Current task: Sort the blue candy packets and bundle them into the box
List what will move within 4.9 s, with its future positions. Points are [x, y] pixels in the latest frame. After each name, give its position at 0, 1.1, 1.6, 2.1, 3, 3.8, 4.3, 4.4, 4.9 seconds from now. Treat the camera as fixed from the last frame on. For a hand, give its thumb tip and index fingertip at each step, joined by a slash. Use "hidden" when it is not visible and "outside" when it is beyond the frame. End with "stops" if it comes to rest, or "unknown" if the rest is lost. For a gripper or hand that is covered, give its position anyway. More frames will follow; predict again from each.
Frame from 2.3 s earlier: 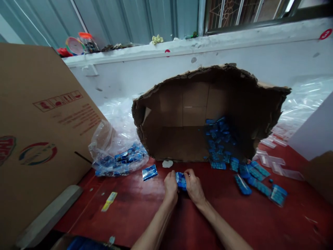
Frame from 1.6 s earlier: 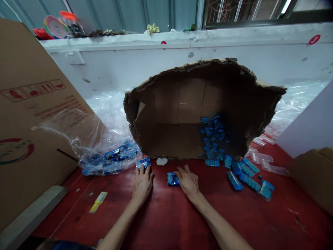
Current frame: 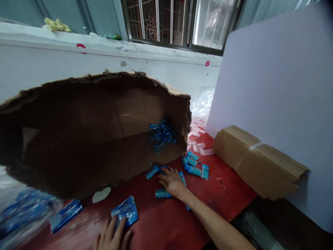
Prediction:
blue candy wrapper sleeve: hidden [125, 228] [130, 230] [139, 233] [139, 235] [142, 217] [138, 219] [138, 219] [138, 225]
clear blue candy case: [163, 194] [163, 194] [163, 194] [163, 194] [160, 201] [159, 201] [159, 202] [159, 202] [155, 219]
right hand: [162, 178]/[159, 174] [130, 235]/[128, 234] [135, 230]/[136, 218] [143, 224]/[145, 230] [162, 206]/[160, 199] [142, 207]/[142, 198] [162, 205]/[158, 195] [162, 206]/[158, 196] [152, 229]/[146, 214]

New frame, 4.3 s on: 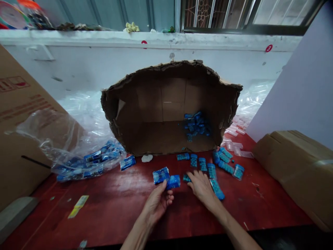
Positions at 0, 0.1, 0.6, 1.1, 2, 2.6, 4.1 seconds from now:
blue candy wrapper sleeve: [173, 182] [172, 183] [173, 186] [173, 187] [168, 185] [161, 183] [171, 184]
clear blue candy case: [188, 178] [187, 178] [187, 187] [185, 188] [182, 186] [178, 188] [180, 192]
left hand: [168, 181]/[168, 186] [167, 183]/[168, 187] [168, 184]/[169, 186] [169, 183]/[171, 188] [173, 186]/[177, 185] [169, 183]/[173, 185] [172, 185]/[174, 188]
right hand: [190, 182]/[187, 173] [190, 182]/[187, 174] [184, 193]/[180, 181] [182, 196]/[180, 179] [179, 191]/[180, 182] [182, 189]/[179, 184] [176, 194]/[175, 186]

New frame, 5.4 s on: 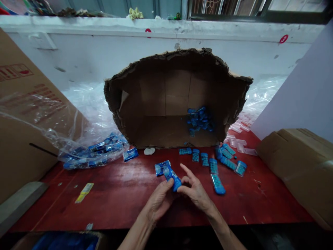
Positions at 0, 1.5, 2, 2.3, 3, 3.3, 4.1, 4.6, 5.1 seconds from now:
blue candy wrapper sleeve: [172, 177] [106, 179] stops
blue candy wrapper sleeve: hidden [165, 175] [172, 176] [169, 180] [174, 175] [174, 174] [179, 180] stops
clear blue candy case: [217, 184] [217, 184] [217, 184] [217, 184] [217, 184] [217, 184] [211, 180] [207, 180] [207, 180]
left hand: [173, 179]/[178, 182] [169, 175]/[170, 176] [175, 175]/[176, 177] [173, 180]/[171, 183] [177, 174]/[176, 179] [179, 171]/[176, 178] [174, 176]/[173, 183] [180, 181]/[180, 183] [174, 178]/[176, 183]
right hand: [179, 188]/[181, 164] [173, 175]/[171, 172] [177, 170]/[175, 178] [176, 165]/[175, 171] [177, 172]/[177, 178] [179, 168]/[179, 176] [207, 181]/[205, 175] [187, 178]/[186, 169] [189, 176]/[188, 168]

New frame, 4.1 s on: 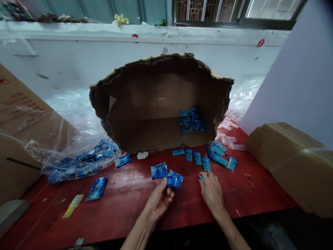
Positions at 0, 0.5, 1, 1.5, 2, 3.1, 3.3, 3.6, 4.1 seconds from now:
clear blue candy case: [204, 178] [199, 179] [199, 179] [189, 181] [186, 189] [182, 189] [179, 188] hidden hidden
left hand: [167, 178]/[167, 186] [173, 183]/[174, 185] [168, 180]/[170, 185] [165, 179]/[166, 186] [166, 181]/[169, 183] [165, 179]/[168, 185] [167, 182]/[169, 183] [168, 181]/[171, 180] [171, 184]/[176, 184]
right hand: [200, 180]/[198, 175] [180, 179]/[179, 170] [182, 176]/[181, 169] [191, 188]/[186, 178] [189, 194]/[182, 184] [183, 195]/[177, 184] [179, 192]/[174, 180] [177, 189]/[171, 180] [177, 193]/[175, 171]

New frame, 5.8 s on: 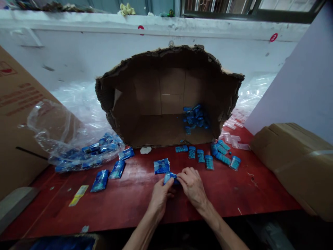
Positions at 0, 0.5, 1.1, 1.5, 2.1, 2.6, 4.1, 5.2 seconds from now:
clear blue candy case: [235, 163] [235, 163] [235, 163] [235, 163] [230, 162] [213, 182] [184, 192] hidden
clear blue candy case: [225, 160] [225, 160] [224, 162] [223, 164] [213, 176] stops
left hand: [173, 178]/[174, 179] [178, 175]/[176, 176] [181, 179]/[176, 180] unknown
right hand: [180, 177]/[177, 176] [177, 172]/[179, 179] [214, 142]/[215, 139] [205, 150]/[207, 146] [239, 168]/[233, 163] [217, 189]/[214, 177] [185, 199]/[179, 186] [176, 190]/[176, 169]

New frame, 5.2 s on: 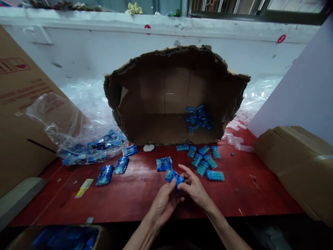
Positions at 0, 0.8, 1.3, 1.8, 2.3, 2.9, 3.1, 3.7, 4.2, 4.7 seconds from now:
blue candy wrapper sleeve: [175, 178] [133, 153] stops
blue candy wrapper sleeve: hidden [163, 164] [171, 169] [166, 179] [175, 173] [181, 181] [179, 180] [175, 177] [180, 180] [183, 185]
left hand: [177, 181]/[183, 179] [159, 171]/[159, 171] [172, 168]/[172, 172] [168, 178]/[167, 182] [178, 173]/[177, 177] [182, 179]/[186, 185] [178, 177]/[179, 184] [176, 177]/[177, 180] [178, 178]/[181, 182] [182, 182]/[179, 188]
right hand: [178, 187]/[178, 167] [167, 162]/[166, 163] [175, 164]/[174, 169] [176, 168]/[174, 169] [177, 169]/[178, 176] [187, 178]/[189, 185] [203, 174]/[199, 169] [183, 173]/[183, 162] [186, 175]/[182, 174] [183, 175]/[183, 169]

